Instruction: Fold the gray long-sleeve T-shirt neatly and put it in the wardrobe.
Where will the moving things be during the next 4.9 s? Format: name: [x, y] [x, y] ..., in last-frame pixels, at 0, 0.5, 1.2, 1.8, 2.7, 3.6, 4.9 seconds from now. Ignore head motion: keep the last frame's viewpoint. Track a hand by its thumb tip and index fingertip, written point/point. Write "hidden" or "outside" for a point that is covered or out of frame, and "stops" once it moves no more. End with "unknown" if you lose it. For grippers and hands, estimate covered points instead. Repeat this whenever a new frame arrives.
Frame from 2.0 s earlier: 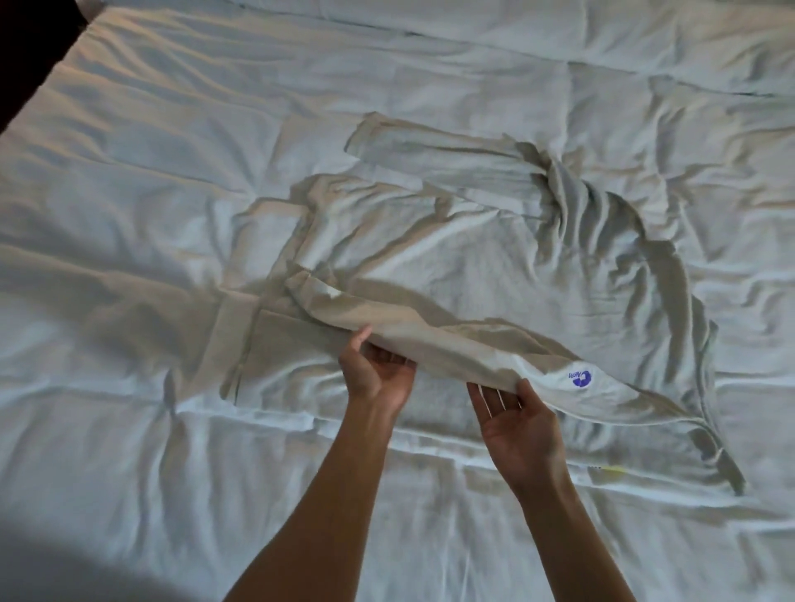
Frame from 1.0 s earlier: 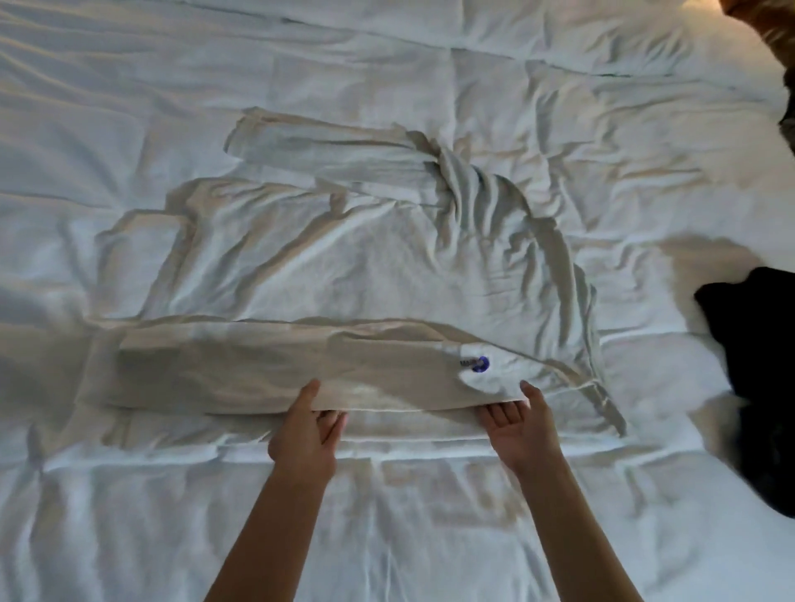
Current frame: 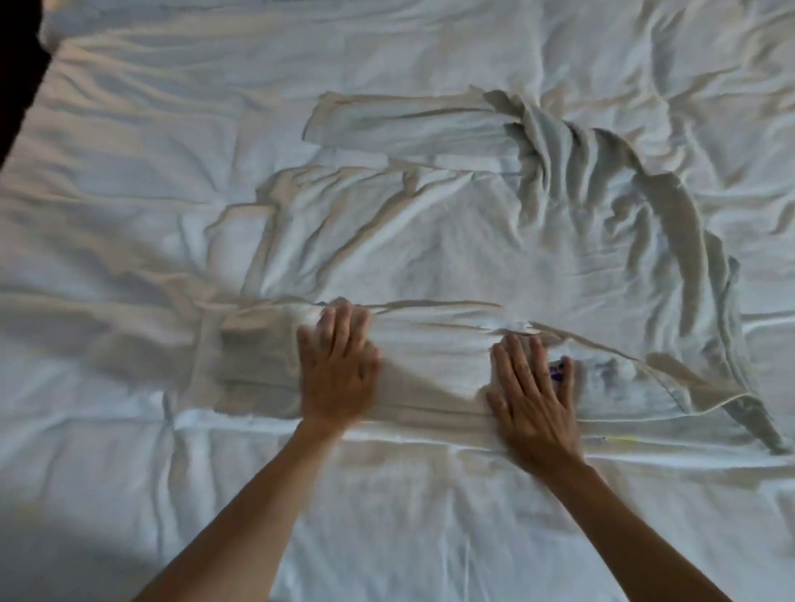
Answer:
gray long-sleeve T-shirt with purple print: [478, 285] [478, 285] [485, 262] [482, 281] [446, 321] [462, 323] [504, 327]
left hand: [370, 353]/[358, 318] [403, 376]/[391, 339] [461, 197]/[466, 172] [454, 247]/[462, 246] [339, 227]/[343, 213] [441, 296]/[440, 260] [487, 184]/[495, 180]
right hand: [496, 391]/[503, 349] [496, 390]/[503, 346] [602, 173]/[633, 145] [683, 250]/[680, 240] [459, 294]/[444, 276] [555, 251]/[545, 229] [554, 324]/[581, 288]

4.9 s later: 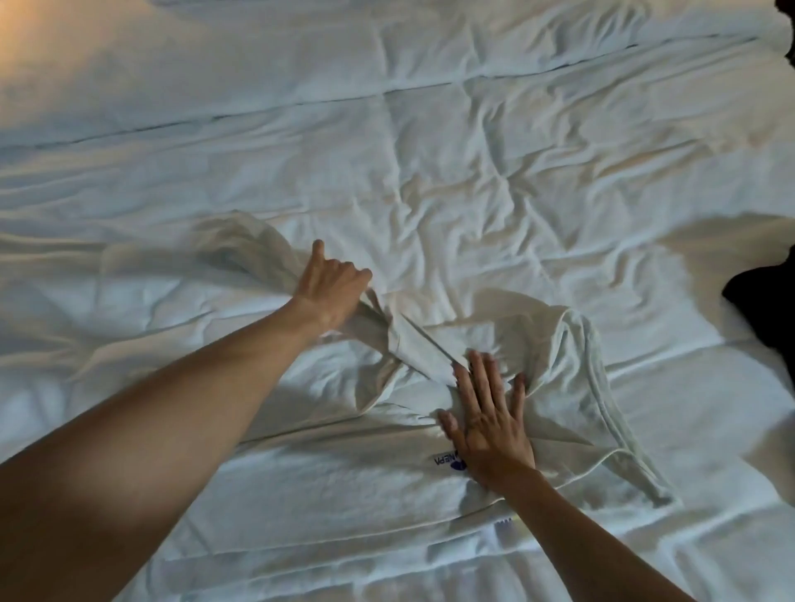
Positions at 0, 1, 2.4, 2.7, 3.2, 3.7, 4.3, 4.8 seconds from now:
gray long-sleeve T-shirt with purple print: [391, 428] [380, 429] [362, 451] [332, 454] [356, 449] [359, 441] [352, 454] [340, 456]
left hand: [350, 287]/[358, 280] [295, 350]/[315, 310] [157, 507]/[145, 468] [355, 462]/[355, 422] [422, 451]/[423, 399] [427, 451]/[430, 405] [236, 444]/[249, 421] [170, 393]/[173, 374]
right hand: [444, 409]/[464, 366] [388, 442]/[399, 390] [389, 458]/[406, 421] [454, 453]/[441, 419] [502, 429]/[497, 408] [569, 362]/[582, 345] [324, 509]/[335, 449] [153, 570]/[160, 558]

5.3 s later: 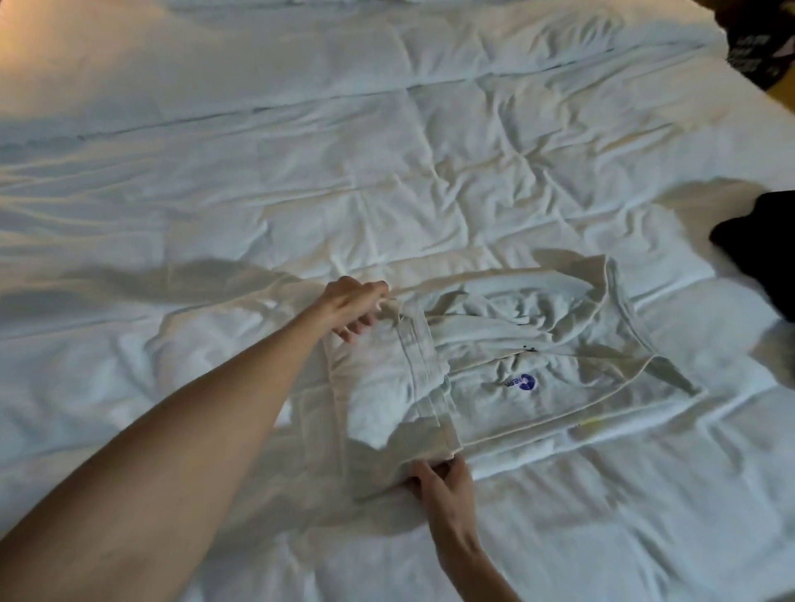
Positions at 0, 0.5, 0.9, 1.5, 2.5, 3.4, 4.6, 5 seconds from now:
gray long-sleeve T-shirt with purple print: [491, 366] [497, 366] [504, 361] [564, 343] [574, 341] [576, 343] [433, 403] [434, 402]
left hand: [389, 293]/[379, 311] [337, 324]/[363, 310] [319, 357]/[344, 339] [589, 259]/[566, 248] [660, 432]/[634, 357] [657, 376]/[679, 337] [361, 350]/[361, 362] [351, 344]/[349, 350]
right hand: [405, 462]/[412, 454] [383, 470]/[404, 447] [356, 518]/[377, 490] [657, 375]/[667, 398] [693, 362]/[690, 375] [634, 313]/[607, 277] [512, 321]/[519, 326] [502, 330]/[511, 343]

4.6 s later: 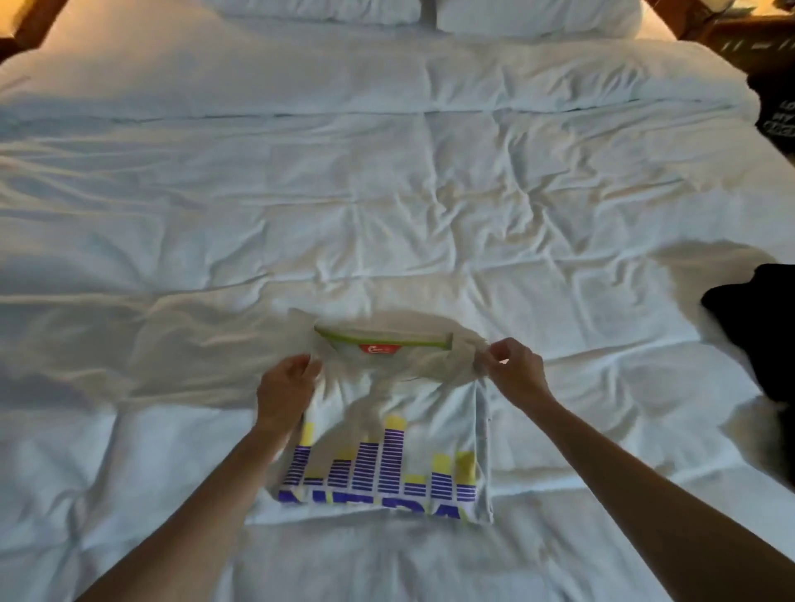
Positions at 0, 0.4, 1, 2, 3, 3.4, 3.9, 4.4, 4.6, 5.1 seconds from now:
left hand: [323, 359]/[321, 370] [316, 351]/[314, 356] [320, 333]/[314, 330] [302, 407]/[298, 422] unknown
right hand: [478, 354]/[486, 359] [466, 360]/[474, 375] [467, 374]/[463, 367] [480, 415]/[484, 427] unknown

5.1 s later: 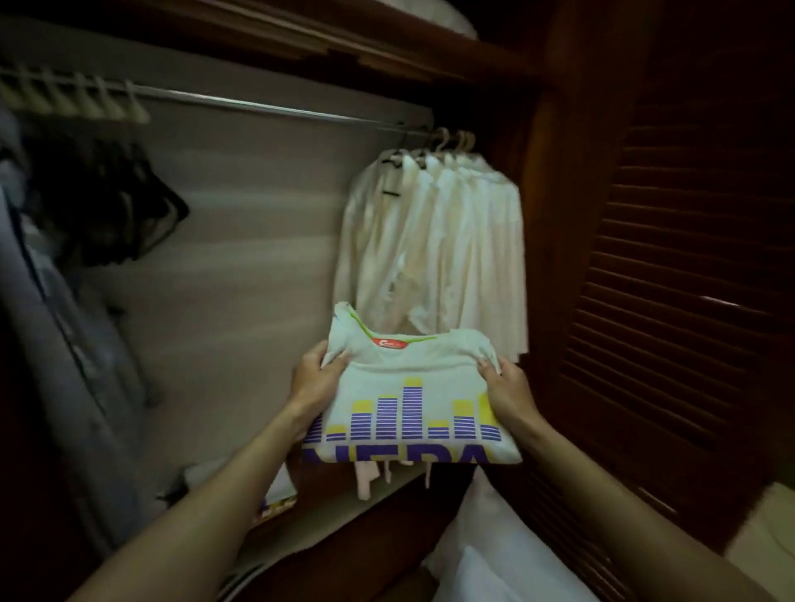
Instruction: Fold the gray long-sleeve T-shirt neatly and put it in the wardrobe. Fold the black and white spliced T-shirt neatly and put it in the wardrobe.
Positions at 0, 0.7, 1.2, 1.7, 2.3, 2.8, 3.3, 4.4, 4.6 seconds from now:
gray long-sleeve T-shirt with purple print: [407, 397] [267, 464] [245, 485] [237, 490] [237, 491] [237, 491] [237, 491] hidden hidden
left hand: [348, 353]/[350, 350] [219, 445]/[217, 448] [208, 472]/[208, 485] [204, 504]/[192, 516] [235, 482]/[220, 476] [235, 488]/[218, 485] [235, 387]/[221, 394] [711, 337]/[684, 345] outside
right hand: [478, 363]/[470, 365] [302, 421]/[299, 421] [275, 450]/[271, 450] [272, 468]/[278, 471] [250, 478]/[252, 463] [251, 484]/[252, 469] [275, 389]/[279, 389] outside unknown

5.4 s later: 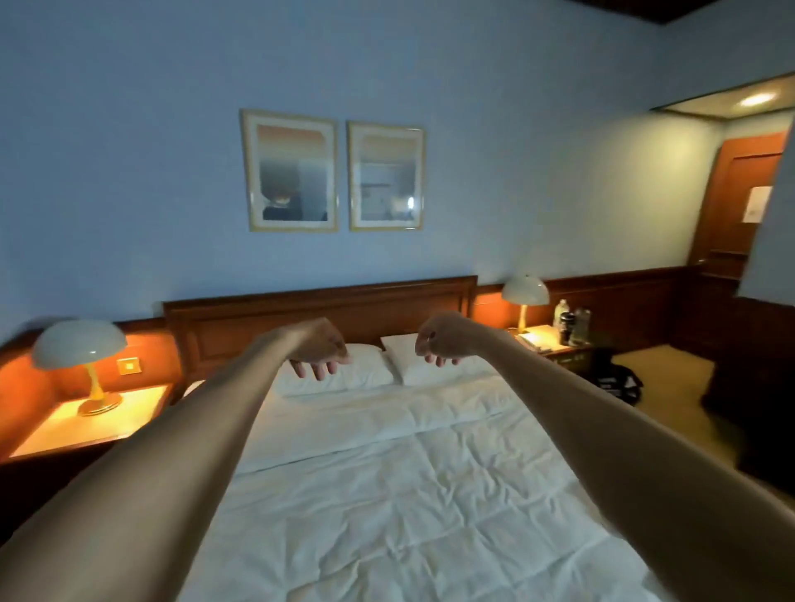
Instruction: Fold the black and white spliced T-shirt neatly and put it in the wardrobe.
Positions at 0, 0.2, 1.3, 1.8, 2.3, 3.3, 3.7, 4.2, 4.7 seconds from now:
black and white spliced T-shirt: hidden [663, 521] [663, 521] [686, 531] [678, 550] [640, 384] [538, 331] [489, 336] [468, 340]
left hand: [349, 358]/[342, 367] [468, 353]/[460, 361] [689, 425]/[688, 428] [699, 480]/[698, 476] [695, 499]/[694, 502] [608, 269]/[615, 278] [575, 214]/[544, 196] [430, 189]/[432, 205] [374, 197]/[382, 210]
right hand: [423, 349]/[421, 357] [539, 357]/[534, 364] [768, 456]/[759, 462] [759, 518]/[754, 513] [750, 535]/[738, 528] [698, 304]/[691, 294] [648, 206]/[644, 219] [581, 188]/[589, 210] [541, 188]/[550, 214]

